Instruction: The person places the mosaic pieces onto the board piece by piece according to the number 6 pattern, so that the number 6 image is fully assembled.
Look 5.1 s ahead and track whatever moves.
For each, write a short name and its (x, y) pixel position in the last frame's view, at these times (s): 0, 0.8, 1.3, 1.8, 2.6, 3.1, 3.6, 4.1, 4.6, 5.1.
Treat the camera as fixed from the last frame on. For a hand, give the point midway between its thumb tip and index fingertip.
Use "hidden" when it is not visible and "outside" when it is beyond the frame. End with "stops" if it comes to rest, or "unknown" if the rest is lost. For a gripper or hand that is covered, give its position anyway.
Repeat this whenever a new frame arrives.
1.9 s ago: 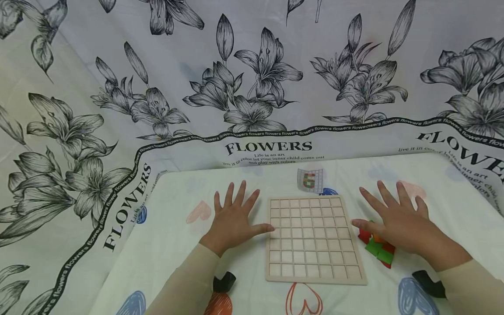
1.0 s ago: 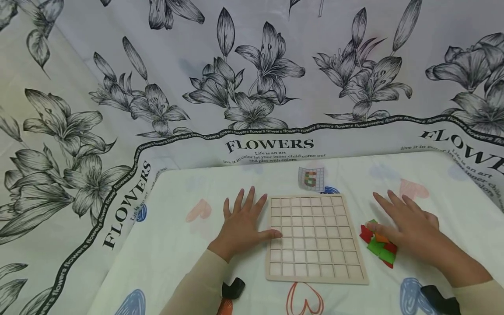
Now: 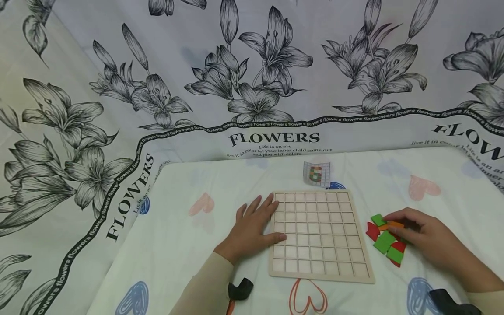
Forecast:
orange square tile: (395, 225) (392, 224) (387, 220) (355, 210) (318, 194) (312, 205) stops
right hand: (383, 226) (389, 222) (383, 218) (352, 207) (314, 193) (310, 202) (309, 203) (308, 202) (315, 190) (324, 180)

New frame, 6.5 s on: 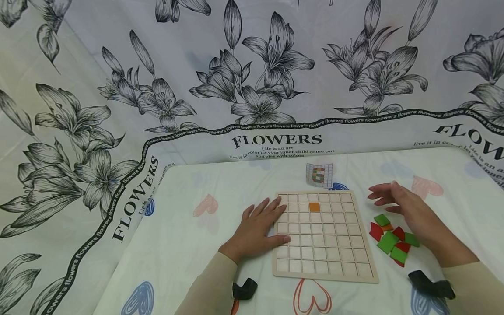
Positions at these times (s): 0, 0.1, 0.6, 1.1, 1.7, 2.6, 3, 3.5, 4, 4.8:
green square tile: (382, 220) (382, 220) (382, 220) (382, 218) (388, 212) (389, 204) (389, 205) (382, 206) (374, 206) (344, 210)
right hand: (376, 189) (379, 191) (372, 205) (372, 216) (375, 214) (379, 207) (377, 206) (374, 205) (369, 204) (340, 207)

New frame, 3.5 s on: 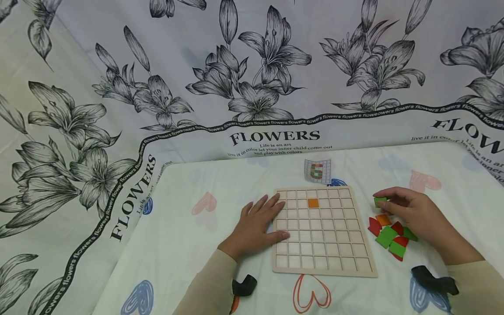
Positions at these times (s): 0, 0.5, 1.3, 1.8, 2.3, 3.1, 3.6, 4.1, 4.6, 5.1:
green square tile: (380, 201) (372, 202) (343, 206) (322, 205) (316, 213) (315, 224) stops
right hand: (372, 201) (367, 200) (338, 203) (317, 203) (311, 212) (310, 221) (308, 219) (314, 209) (329, 192) (342, 186)

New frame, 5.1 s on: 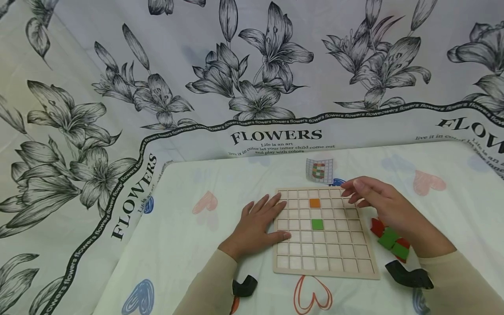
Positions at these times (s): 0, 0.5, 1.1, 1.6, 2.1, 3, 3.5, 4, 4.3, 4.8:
red quarter-circle tile: (377, 229) (377, 229) (377, 229) (378, 219) (380, 212) (376, 208) (370, 209) (360, 211) (347, 212) (320, 208)
right hand: (344, 187) (363, 198) (365, 218) (367, 219) (371, 212) (372, 207) (366, 207) (359, 207) (345, 209) (317, 206)

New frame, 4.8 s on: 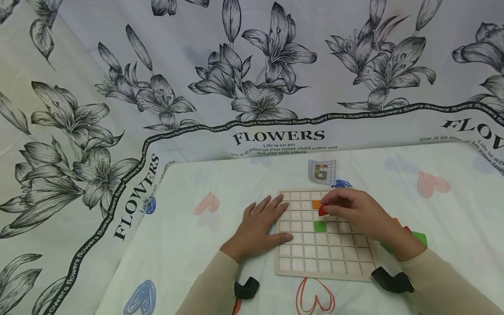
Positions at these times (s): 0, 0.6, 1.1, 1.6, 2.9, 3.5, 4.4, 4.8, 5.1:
red quarter-circle tile: (323, 210) (308, 205) stops
right hand: (320, 207) (304, 203) (301, 201) (299, 198) (317, 181) (346, 184) (384, 191) (392, 197) (384, 210)

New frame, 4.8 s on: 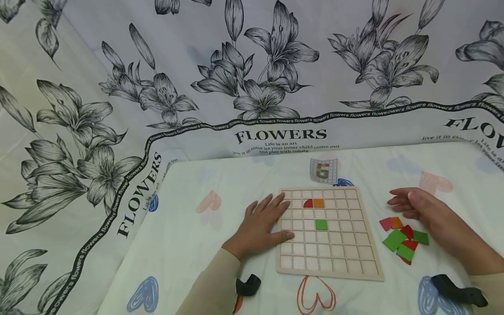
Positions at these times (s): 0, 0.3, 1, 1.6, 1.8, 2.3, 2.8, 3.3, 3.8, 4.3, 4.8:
red quarter-circle tile: (386, 224) (386, 224) (387, 224) (393, 222) (394, 219) (397, 208) (401, 204) (397, 204) (390, 206) (386, 206) (382, 208)
right hand: (394, 196) (385, 209) (384, 221) (383, 226) (385, 223) (386, 211) (389, 205) (388, 206) (385, 206) (382, 205) (379, 207)

